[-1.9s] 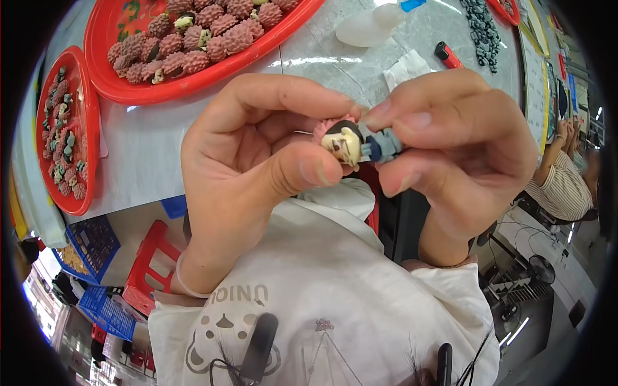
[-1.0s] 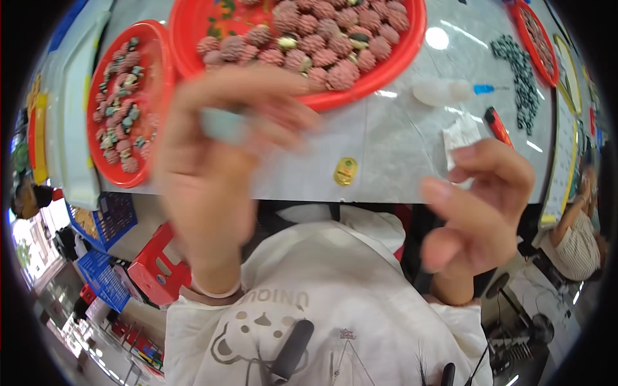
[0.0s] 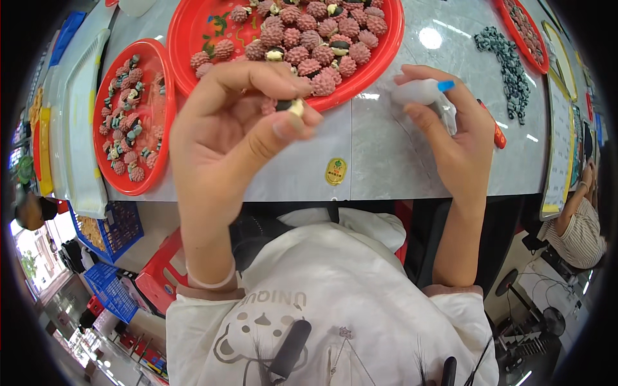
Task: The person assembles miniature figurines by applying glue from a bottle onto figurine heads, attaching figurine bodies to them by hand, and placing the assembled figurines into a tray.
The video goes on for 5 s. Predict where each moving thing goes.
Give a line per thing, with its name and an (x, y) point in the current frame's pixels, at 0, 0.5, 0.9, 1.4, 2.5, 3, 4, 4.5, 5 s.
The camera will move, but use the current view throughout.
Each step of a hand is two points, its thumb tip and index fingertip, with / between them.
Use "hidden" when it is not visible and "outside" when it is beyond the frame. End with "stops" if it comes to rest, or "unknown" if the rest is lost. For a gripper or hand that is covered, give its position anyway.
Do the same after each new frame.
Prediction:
glue bottle with blue needle tip: (419, 93) (480, 168) (477, 187) (482, 212) (426, 93) stops
red lighter: (496, 133) (496, 133) (496, 133) (496, 133) (496, 133) (496, 133) (496, 133) (496, 133) (484, 121)
pink-haired figurine head: (286, 106) (368, 163) (371, 167) (375, 171) (366, 157) (386, 167) (392, 190) (160, 92) hidden
grey-blue figurine body: hidden hidden hidden hidden hidden (491, 136) (408, 192) (143, 106) hidden
left hand: (292, 111)/(288, 88) (364, 172)/(369, 131) (374, 177)/(372, 137) (378, 186)/(376, 145) (363, 171)/(360, 137) (383, 175)/(378, 135) (392, 229)/(378, 165) (143, 102)/(164, 57) (153, 98)/(142, 64)
right hand: (420, 106)/(422, 75) (505, 204)/(501, 120) (506, 214)/(513, 134) (485, 257)/(517, 181) (510, 93)/(513, 86) (502, 156)/(498, 132) (400, 213)/(432, 187) (448, 227)/(460, 149) (484, 138)/(488, 106)

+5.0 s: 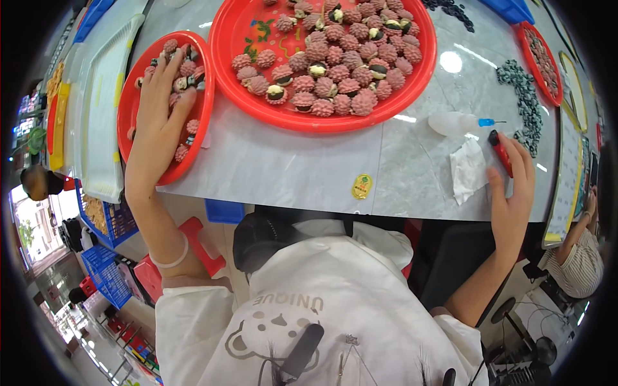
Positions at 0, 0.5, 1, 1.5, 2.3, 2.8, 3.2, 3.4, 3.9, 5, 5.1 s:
glue bottle with blue needle tip: (454, 124) (454, 124) (454, 124) (454, 124) (454, 124) (454, 124) (454, 124) (457, 123) (498, 123) (512, 144) (512, 148)
red lighter: (501, 152) (515, 150) (519, 144) (511, 142) (513, 144) (521, 158) (518, 169) (514, 163) stops
left hand: (192, 90)/(183, 54) (170, 122)/(163, 89) (157, 134)/(153, 111) (175, 145)/(169, 119) (177, 135)/(172, 111) (155, 144)/(153, 121) (179, 142)/(179, 112) (165, 122)/(169, 99) (346, 29)/outside (360, 59)/(362, 36) (361, 68)/(363, 41)
right hand: (500, 168)/(507, 139) (513, 152)/(513, 135) (533, 135)/(509, 152) (522, 125)/(503, 149) (521, 117)/(510, 151) (535, 137)/(506, 142) (514, 160)/(522, 139) (459, 135)/(465, 106) (491, 123)/(479, 107) (517, 140)/(498, 114) (520, 146)/(501, 118)

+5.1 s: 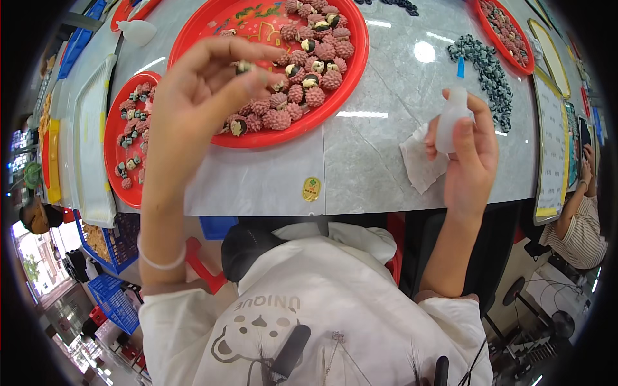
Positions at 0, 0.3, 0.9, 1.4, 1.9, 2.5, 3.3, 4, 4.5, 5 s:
glue bottle with blue needle tip: (453, 122) (469, 147) (426, 175) (450, 213) (422, 111) (391, 115) stops
pink-haired figurine head: (243, 69) (313, 167) (332, 189) (339, 190) (338, 190) (337, 189) (346, 194) (343, 196) (343, 200) (335, 203)
grey-blue figurine body: hidden hidden hidden hidden hidden hidden (382, 194) (366, 198) (364, 204) (356, 205)
left hand: (270, 84)/(271, 59) (314, 171)/(320, 146) (331, 201)/(339, 158) (335, 198)/(342, 162) (330, 192)/(341, 165) (329, 195)/(334, 167) (329, 202)/(347, 164) (337, 204)/(345, 170) (338, 214)/(332, 171) (332, 245)/(327, 187)
right hand: (466, 118)/(445, 94) (483, 162)/(473, 125) (507, 216)/(473, 141) (486, 240)/(497, 173) (430, 128)/(448, 98) (485, 113)/(484, 100) (391, 211)/(396, 171) (361, 233)/(377, 195) (356, 243)/(362, 199) (346, 232)/(358, 196)

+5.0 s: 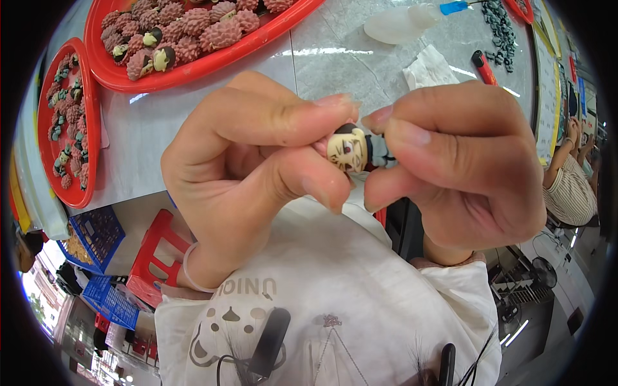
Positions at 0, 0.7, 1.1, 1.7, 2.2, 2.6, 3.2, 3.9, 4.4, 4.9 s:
glue bottle with blue needle tip: (401, 24) (401, 24) (401, 24) (401, 24) (401, 24) (401, 24) (535, 129) (517, 175) (536, 133) (395, 9)
pink-haired figurine head: (345, 150) (398, 126) (395, 135) (376, 152) hidden hidden hidden hidden hidden hidden
grey-blue figurine body: (380, 152) (411, 167) (404, 174) (369, 192) hidden hidden hidden hidden hidden hidden
pink-haired figurine head: hidden hidden hidden hidden hidden (127, 44) (315, 111) (331, 126) (322, 119) (288, 131)
left hand: (355, 236)/(321, 121) (163, 94)/(185, 47) (168, 134)/(222, 114) (306, 194)/(311, 123) (73, 122)/(68, 86) (145, 64)/(146, 38) (292, 135)/(316, 60) (341, 153)/(331, 76) (317, 151)/(324, 77) (263, 161)/(281, 100)
right hand: (357, 196)/(391, 135) (399, 255)/(385, 84) (387, 249)/(394, 90) (339, 244)/(373, 98) (459, 128)/(477, 66) (479, 61)/(488, 34) (525, 166)/(521, 75) (530, 202)/(543, 92) (543, 182)/(548, 103) (456, 35)/(465, 15)

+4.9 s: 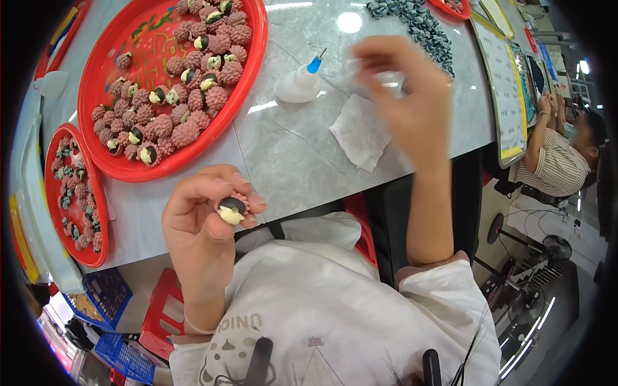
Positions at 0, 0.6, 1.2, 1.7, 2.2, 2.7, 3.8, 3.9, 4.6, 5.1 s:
glue bottle with blue needle tip: (299, 85) (299, 85) (299, 85) (299, 85) (299, 85) (299, 85) (368, 195) (371, 209) (331, 83) (316, 84)
pink-haired figurine head: (233, 208) (255, 202) (275, 210) (262, 206) hidden hidden hidden hidden hidden hidden
grey-blue figurine body: hidden (416, 106) (310, 203) (282, 203) hidden hidden hidden hidden hidden hidden
pink-haired figurine head: hidden hidden hidden hidden hidden (121, 144) (246, 202) (246, 200) (244, 195) (245, 193)
left hand: (216, 232)/(229, 185) (234, 225)/(254, 168) (271, 230)/(271, 173) (260, 225)/(256, 175) (74, 190)/(72, 159) (142, 151)/(130, 133) (245, 219)/(247, 165) (244, 220)/(248, 166) (233, 213)/(238, 171) (241, 209)/(238, 172)
right hand: (374, 74)/(377, 51) (431, 114)/(415, 81) (320, 226)/(329, 170) (286, 225)/(292, 201) (345, 177)/(343, 133) (360, 95)/(361, 67) (392, 233)/(412, 127) (392, 245)/(424, 145) (347, 96)/(363, 57) (424, 40)/(427, 33)

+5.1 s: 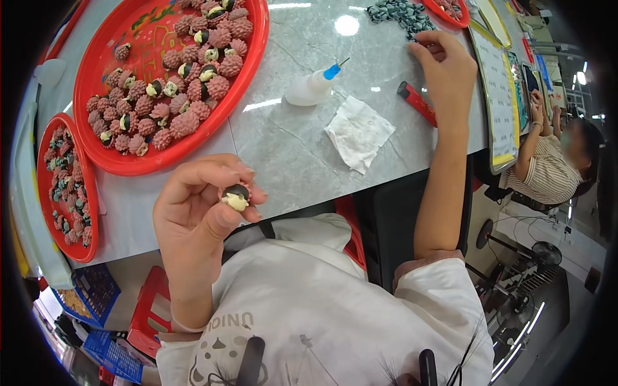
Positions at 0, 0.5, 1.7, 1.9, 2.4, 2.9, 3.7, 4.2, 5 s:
glue bottle with blue needle tip: (310, 89) (310, 89) (310, 89) (310, 89) (310, 89) (298, 100) (338, 173) (315, 215) (316, 87)
pink-haired figurine head: (236, 197) (235, 199) (250, 209) (221, 207) hidden hidden hidden hidden hidden
grey-blue figurine body: hidden (420, 92) (272, 207) (232, 216) hidden hidden hidden hidden hidden
pink-haired figurine head: hidden hidden hidden hidden hidden (175, 187) (235, 200) (232, 194) (239, 197)
left hand: (231, 213)/(228, 175) (229, 215)/(228, 170) (254, 258)/(248, 182) (219, 233)/(229, 173) (175, 144)/(181, 116) (177, 197)/(177, 162) (217, 216)/(239, 158) (216, 211)/(237, 155) (223, 212)/(234, 173)
right hand: (421, 47)/(425, 40) (432, 104)/(421, 75) (277, 223)/(288, 202) (257, 251)/(262, 210) (357, 136)/(359, 106) (312, 112)/(311, 76) (405, 187)/(384, 99) (391, 229)/(420, 114) (423, 49)/(427, 43)

